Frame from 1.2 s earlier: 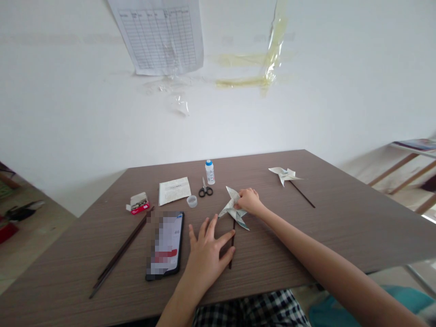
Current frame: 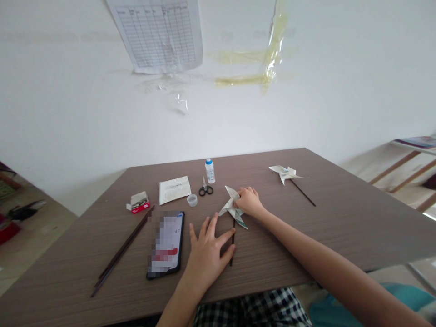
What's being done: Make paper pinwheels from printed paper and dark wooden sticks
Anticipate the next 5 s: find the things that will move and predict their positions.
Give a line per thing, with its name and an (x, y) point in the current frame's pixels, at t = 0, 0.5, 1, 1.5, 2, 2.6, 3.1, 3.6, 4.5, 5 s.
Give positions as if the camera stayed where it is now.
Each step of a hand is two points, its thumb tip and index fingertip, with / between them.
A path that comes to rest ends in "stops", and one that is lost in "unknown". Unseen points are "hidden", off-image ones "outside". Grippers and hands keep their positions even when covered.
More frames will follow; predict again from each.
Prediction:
folded paper pinwheel head: (233, 206) (234, 206) (234, 206) (233, 206) (235, 205) (245, 207) (249, 214) (247, 212) (247, 214) (252, 213)
dark wooden stick: (233, 236) (233, 236) (233, 236) (233, 235) (233, 236) (229, 230) (226, 228) (228, 228) (227, 230) (226, 205)
left hand: (227, 245)/(233, 232) (227, 246)/(233, 232) (227, 245)/(233, 232) (227, 245)/(233, 232) (226, 244)/(231, 232) (219, 247)/(227, 234) (213, 236)/(221, 230) (214, 237)/(224, 232) (213, 235)/(221, 239) (212, 212)/(222, 209)
right hand: (237, 204)/(233, 203) (236, 206)/(235, 204) (238, 205)/(235, 204) (237, 205)/(234, 204) (236, 205)/(236, 205) (245, 208)/(244, 207) (249, 212)/(249, 213) (245, 209)/(245, 210) (242, 206)/(244, 208) (251, 197)/(246, 203)

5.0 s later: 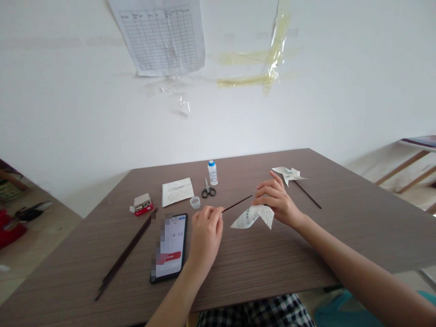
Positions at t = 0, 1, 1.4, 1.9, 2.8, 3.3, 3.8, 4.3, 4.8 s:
folded paper pinwheel head: (256, 215) (251, 210) (250, 210) (250, 218) (251, 223) (249, 222) stops
dark wooden stick: (230, 207) (231, 210) (231, 210) (231, 218) (233, 230) stops
left hand: (216, 215)/(225, 211) (215, 216)/(222, 214) (215, 217)/(223, 214) (214, 226)/(224, 224) (219, 237)/(229, 237) stops
right hand: (256, 199)/(250, 205) (258, 195)/(248, 200) (259, 196)/(247, 200) (253, 203)/(250, 210) (251, 220)/(251, 222) (251, 220)/(247, 220) (251, 220)/(247, 219) stops

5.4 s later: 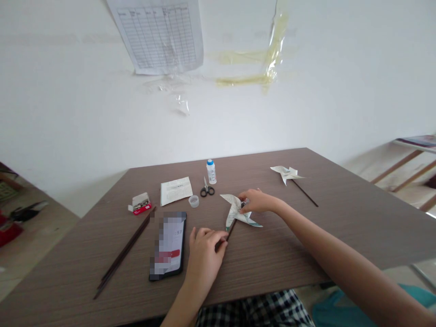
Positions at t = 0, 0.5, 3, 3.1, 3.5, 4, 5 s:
folded paper pinwheel head: (238, 211) (239, 208) hidden (264, 177) (269, 176) (269, 175) (271, 173)
dark wooden stick: (229, 234) (233, 238) hidden (281, 191) (281, 194) (282, 192) (286, 189)
left hand: (219, 243)/(230, 238) (224, 251)/(234, 242) (217, 235)/(217, 226) stops
right hand: (241, 213)/(238, 208) (248, 196)/(248, 200) unknown

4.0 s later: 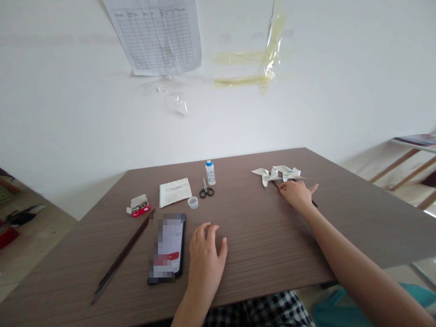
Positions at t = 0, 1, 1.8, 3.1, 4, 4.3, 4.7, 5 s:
right hand: (284, 188)/(278, 192) (280, 173)/(274, 172) (275, 177)/(272, 177) (275, 179)/(271, 177) (286, 191)/(289, 195) (289, 191)/(290, 193) (290, 187)/(289, 191) (288, 185)/(285, 188)

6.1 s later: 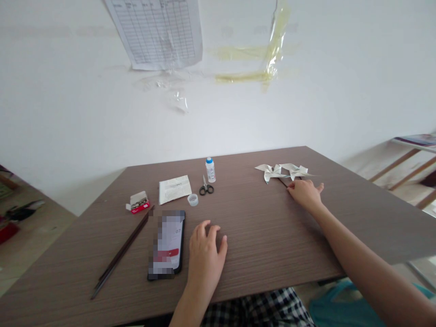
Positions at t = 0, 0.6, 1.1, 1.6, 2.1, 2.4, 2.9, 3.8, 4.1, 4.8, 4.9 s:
square printed paper sheet: (174, 189) (174, 189) (174, 189) (174, 189) (174, 189) (174, 189) (175, 188) (175, 187) (172, 184) (186, 179) (196, 182)
left hand: (217, 235)/(219, 230) (217, 235)/(219, 230) (217, 235)/(219, 231) (219, 236)/(222, 225) (220, 237)/(223, 226) (203, 222)/(208, 214) (175, 197)/(176, 190) (172, 195)/(174, 198) (172, 197)/(173, 198) (179, 179)/(183, 181) (189, 184)/(193, 187)
right hand: (291, 187)/(286, 191) (291, 187)/(287, 189) (291, 187)/(285, 187) (266, 189)/(259, 182) (249, 210)/(241, 198) stops

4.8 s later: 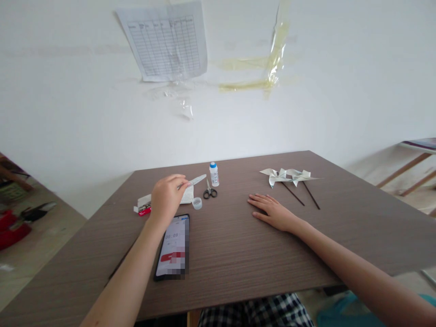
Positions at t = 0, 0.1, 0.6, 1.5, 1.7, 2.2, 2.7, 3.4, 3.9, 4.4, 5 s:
square printed paper sheet: (191, 183) (201, 186) (224, 215) (228, 218) (233, 222) (236, 223) (237, 223) (235, 221) (237, 222) (235, 215) (240, 221)
left hand: (184, 182)/(189, 184) (194, 187)/(198, 190) (227, 228)/(228, 235) (232, 227)/(231, 214) (235, 230)/(235, 216) (232, 231)/(235, 215) (233, 231)/(226, 213) (234, 231)/(232, 214) (234, 231)/(224, 211) (225, 222)/(227, 213) (223, 225)/(233, 218)
right hand: (251, 214)/(245, 202) (251, 214)/(245, 202) (251, 214)/(244, 202) (251, 214)/(244, 202) (251, 213)/(245, 202) (243, 223)/(232, 206) (242, 228)/(239, 206) (244, 225)/(230, 216) (245, 226)/(238, 205) (252, 216)/(245, 206) (252, 227)/(242, 220)

